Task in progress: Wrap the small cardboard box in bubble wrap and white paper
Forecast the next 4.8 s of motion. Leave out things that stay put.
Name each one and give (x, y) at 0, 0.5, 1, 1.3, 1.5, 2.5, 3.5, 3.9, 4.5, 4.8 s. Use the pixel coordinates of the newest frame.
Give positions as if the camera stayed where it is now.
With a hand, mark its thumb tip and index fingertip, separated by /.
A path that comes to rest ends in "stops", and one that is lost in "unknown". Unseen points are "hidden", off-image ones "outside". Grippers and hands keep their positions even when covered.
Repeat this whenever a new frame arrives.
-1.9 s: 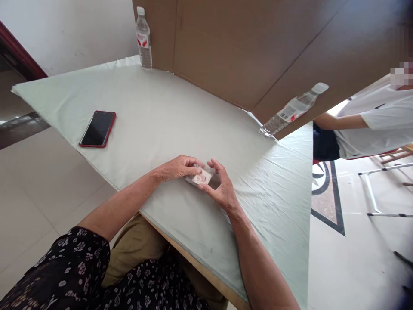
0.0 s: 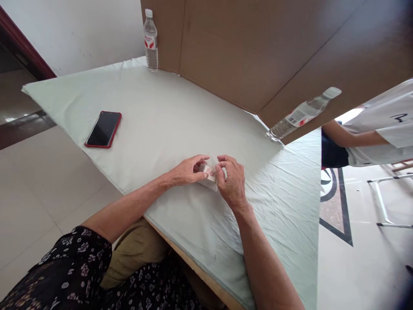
small cardboard box with red logo: (211, 173) (211, 175) (213, 180) (209, 184) (205, 184) (207, 177) stops
translucent white bubble wrap sheet: (210, 171) (215, 171) (217, 169) (213, 171) (212, 173) (216, 170) (215, 164) (216, 165) (212, 171) (208, 174)
left hand: (209, 175)/(210, 158) (208, 182)/(214, 159) (209, 179)/(212, 167) (209, 175)/(211, 162) (207, 172)/(212, 161) (196, 164)/(195, 166) (187, 152)/(191, 147) (197, 162)/(200, 153) (197, 158)/(186, 172) (186, 178)/(185, 173)
right hand: (218, 166)/(214, 167) (230, 149)/(227, 150) (235, 141)/(233, 144) (225, 163)/(224, 169) (216, 168)/(220, 175) (232, 168)/(231, 172) (235, 168)/(238, 167) (241, 168)/(245, 163) (210, 194)/(201, 194) (216, 189)/(212, 190)

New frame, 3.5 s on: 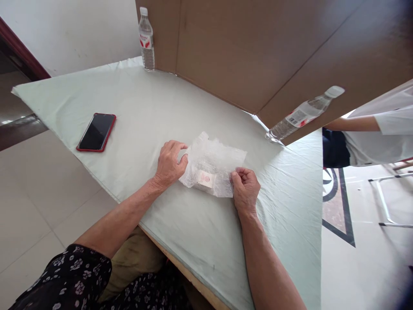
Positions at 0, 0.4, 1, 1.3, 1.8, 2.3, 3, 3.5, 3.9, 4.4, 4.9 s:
small cardboard box with red logo: (205, 180) (205, 180) (205, 180) (205, 180) (248, 183) (257, 194) (257, 194) (257, 194) (255, 190) (219, 181) (206, 179)
translucent white bubble wrap sheet: (213, 167) (214, 169) (209, 175) (205, 178) (201, 179) stops
left hand: (183, 155)/(187, 150) (194, 165)/(197, 157) (193, 162)/(182, 177) (183, 182)/(181, 177) (187, 199)/(191, 179) (188, 199)/(190, 174) (191, 199)/(193, 177) (187, 197)/(189, 173) (182, 188)/(183, 173) (184, 190)/(184, 166) (184, 191)/(187, 169)
right hand: (233, 172)/(236, 170) (239, 172)/(244, 167) (206, 201)/(198, 201) (213, 195)/(209, 195) (241, 185)/(252, 174) (211, 194)/(223, 171) (201, 201)/(210, 177) (208, 195)/(212, 181) (250, 187)/(267, 179) (211, 186)/(220, 170) (202, 186)/(210, 170)

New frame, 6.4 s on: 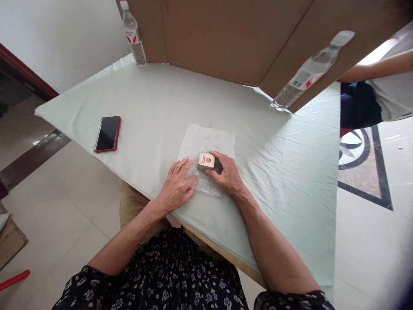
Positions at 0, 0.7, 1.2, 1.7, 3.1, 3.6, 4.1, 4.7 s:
translucent white bubble wrap sheet: (206, 159) (209, 148) (208, 148) (207, 149) (207, 149) (204, 150) (205, 148) (210, 147)
left hand: (188, 184)/(197, 180) (202, 163)/(201, 163) (206, 157)/(204, 160) (205, 157)/(205, 161) (192, 158)/(193, 151) (183, 159)/(178, 151) (193, 160)/(190, 161) (197, 157)/(195, 153)
right hand: (207, 169)/(207, 153) (217, 165)/(220, 161) (216, 157)/(219, 161) (215, 156)/(218, 160) (206, 167)/(203, 161) stops

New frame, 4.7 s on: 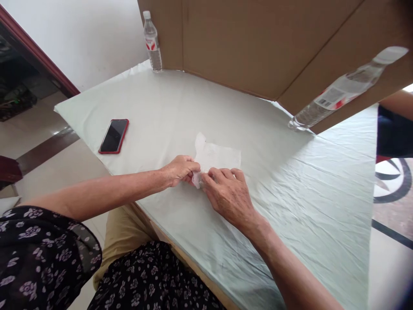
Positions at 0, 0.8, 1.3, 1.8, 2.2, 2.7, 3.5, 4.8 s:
small cardboard box with red logo: (205, 179) (213, 180) (216, 182) hidden hidden hidden hidden (209, 180)
translucent white bubble wrap sheet: (215, 161) (222, 170) (224, 171) (219, 165) (216, 165) (217, 168) (217, 163) (213, 177)
left hand: (199, 171)/(197, 166) (209, 178)/(211, 178) (211, 180)/(213, 178) (213, 182)/(212, 182) (210, 184)/(216, 166) (211, 182)/(218, 166) (211, 181)/(213, 178) (201, 188)/(213, 170)
right hand: (209, 183)/(205, 180) (245, 187)/(248, 182) (226, 179)/(242, 165) (219, 173)/(232, 158) (217, 183)/(219, 163) (227, 174)/(231, 159) (211, 160)/(217, 163) (211, 181)/(208, 173)

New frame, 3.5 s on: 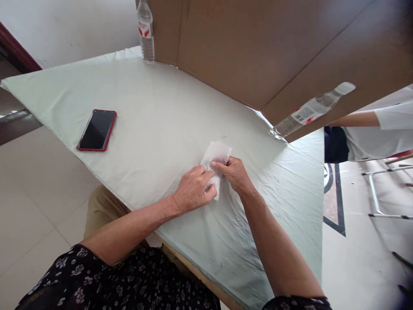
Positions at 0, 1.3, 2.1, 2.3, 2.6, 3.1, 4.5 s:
translucent white bubble wrap sheet: (216, 165) (214, 180) (214, 175) (214, 174) (214, 175) (211, 178) (209, 183)
left hand: (210, 184)/(211, 180) (203, 191)/(213, 173) (207, 187)/(211, 174) (208, 188)/(211, 177) (208, 189)/(211, 180) (209, 191)/(216, 172) (208, 189)/(207, 179)
right hand: (211, 163)/(216, 166) (213, 184)/(207, 176) (228, 177)/(235, 166) (228, 180)/(228, 177) (224, 177)/(220, 179) (218, 178)/(210, 180) (215, 182)/(210, 178)

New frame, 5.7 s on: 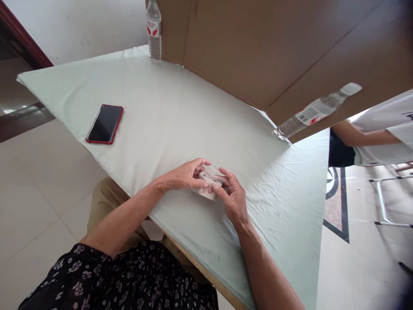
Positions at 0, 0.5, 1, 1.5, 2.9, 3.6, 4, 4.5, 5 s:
small cardboard box with red logo: (208, 188) (208, 187) (210, 183) (203, 181) (208, 179) (208, 176) (207, 176) (205, 177) (210, 178)
left hand: (210, 185)/(212, 166) (211, 183)/(212, 160) (211, 178)/(212, 166) (209, 171)/(211, 170) (207, 170)/(211, 162) (202, 171)/(204, 156) (202, 170)/(204, 156) (202, 169)/(206, 157) (210, 177)/(208, 157)
right hand: (214, 183)/(218, 168) (219, 168)/(218, 161) (216, 169)/(216, 164) (213, 185)/(206, 180) (208, 186)/(216, 168) (208, 185)/(216, 168) (208, 185)/(216, 168) (212, 173)/(209, 172) (217, 165)/(214, 167)

